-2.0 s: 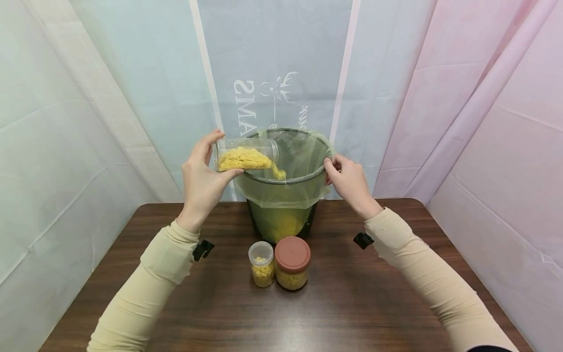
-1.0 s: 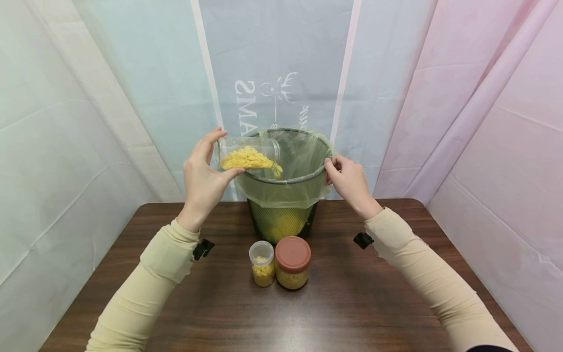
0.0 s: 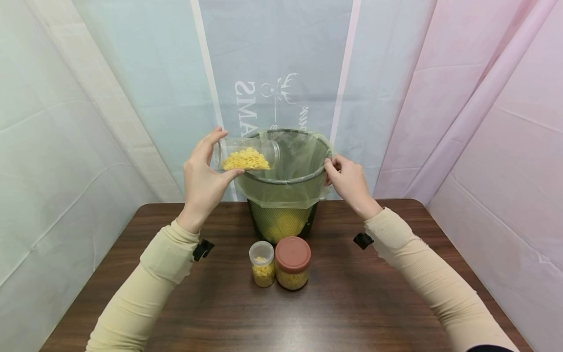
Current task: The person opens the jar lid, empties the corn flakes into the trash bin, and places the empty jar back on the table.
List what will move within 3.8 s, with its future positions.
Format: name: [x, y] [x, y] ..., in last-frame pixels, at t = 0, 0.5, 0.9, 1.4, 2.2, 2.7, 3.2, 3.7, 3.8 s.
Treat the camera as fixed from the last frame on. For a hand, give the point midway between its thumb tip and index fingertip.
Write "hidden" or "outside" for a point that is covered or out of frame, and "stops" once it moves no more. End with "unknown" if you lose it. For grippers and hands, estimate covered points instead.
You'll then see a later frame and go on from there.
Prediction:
tall clear plastic jar: [249, 154] [249, 155] [250, 155] [249, 154] [249, 152] [250, 152] [256, 153] [263, 151] [262, 149]
left hand: [238, 151] [239, 149] [237, 147] [237, 146] [238, 147] [241, 145] [252, 148] [261, 145] [261, 141]

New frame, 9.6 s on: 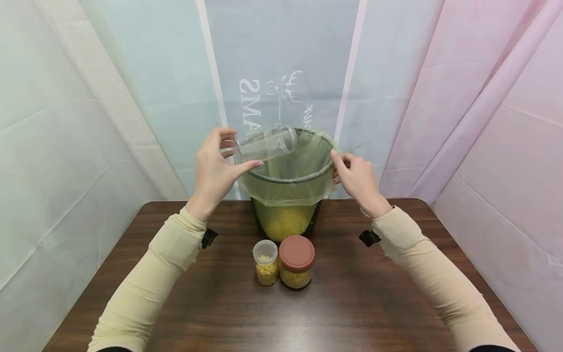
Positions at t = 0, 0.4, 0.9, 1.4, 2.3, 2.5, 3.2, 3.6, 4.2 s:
tall clear plastic jar: [263, 145] [256, 146] [230, 146] [221, 154] [216, 167] [216, 174] [213, 191] [218, 197] [222, 204]
left hand: [251, 147] [244, 154] [234, 154] [228, 162] [220, 176] [220, 181] [220, 200] [223, 206] [227, 212]
right hand: [337, 162] [343, 159] [349, 165] [353, 172] [354, 189] [354, 195] [355, 208] [355, 215] [354, 223]

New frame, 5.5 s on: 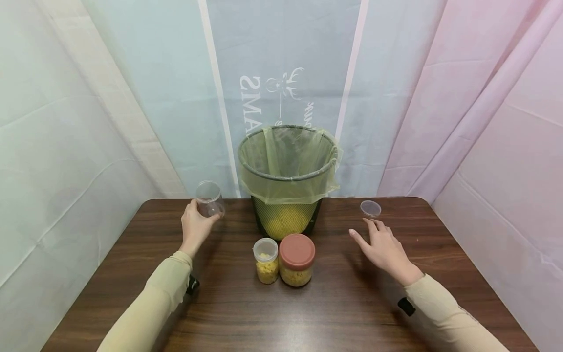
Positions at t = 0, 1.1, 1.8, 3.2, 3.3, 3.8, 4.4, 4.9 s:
left hand: [214, 209] [206, 204] [202, 207] [196, 202] [195, 202] [190, 202] [209, 206] [234, 216]
right hand: [365, 226] [375, 230] [378, 232] [378, 231] [377, 231] [370, 232] [359, 235] [342, 240]

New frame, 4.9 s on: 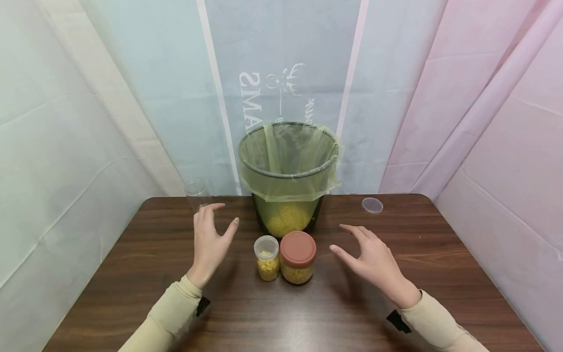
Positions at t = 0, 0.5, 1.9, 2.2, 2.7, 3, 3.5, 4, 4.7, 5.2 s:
wide clear jar of corn flakes: [297, 266] [297, 266] [297, 265] [297, 268] [305, 267] [310, 261] [314, 252] [313, 247] [309, 248] [308, 249]
reddish-brown jar lid: [298, 247] [298, 247] [298, 248] [299, 252] [310, 251] [316, 246] [326, 237] [330, 234] stops
left hand: [234, 214] [250, 227] [264, 240] [268, 241] [277, 242] [283, 243] [293, 249] [303, 252] [306, 254] [310, 254]
right hand: [343, 238] [319, 248] [301, 252] [302, 256] [313, 255] [319, 251] [329, 242] [334, 236] stops

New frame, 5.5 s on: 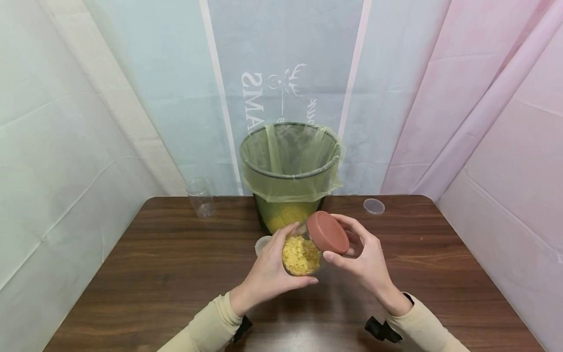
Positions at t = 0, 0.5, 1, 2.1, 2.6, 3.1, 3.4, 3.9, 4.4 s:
reddish-brown jar lid: [328, 233] [325, 229] [325, 231] [328, 231] [330, 232] [331, 235] [334, 239] [336, 243] [334, 237]
right hand: [333, 236] [329, 231] [320, 222] [320, 222] [322, 224] [323, 228] [325, 231] [328, 239] [323, 221]

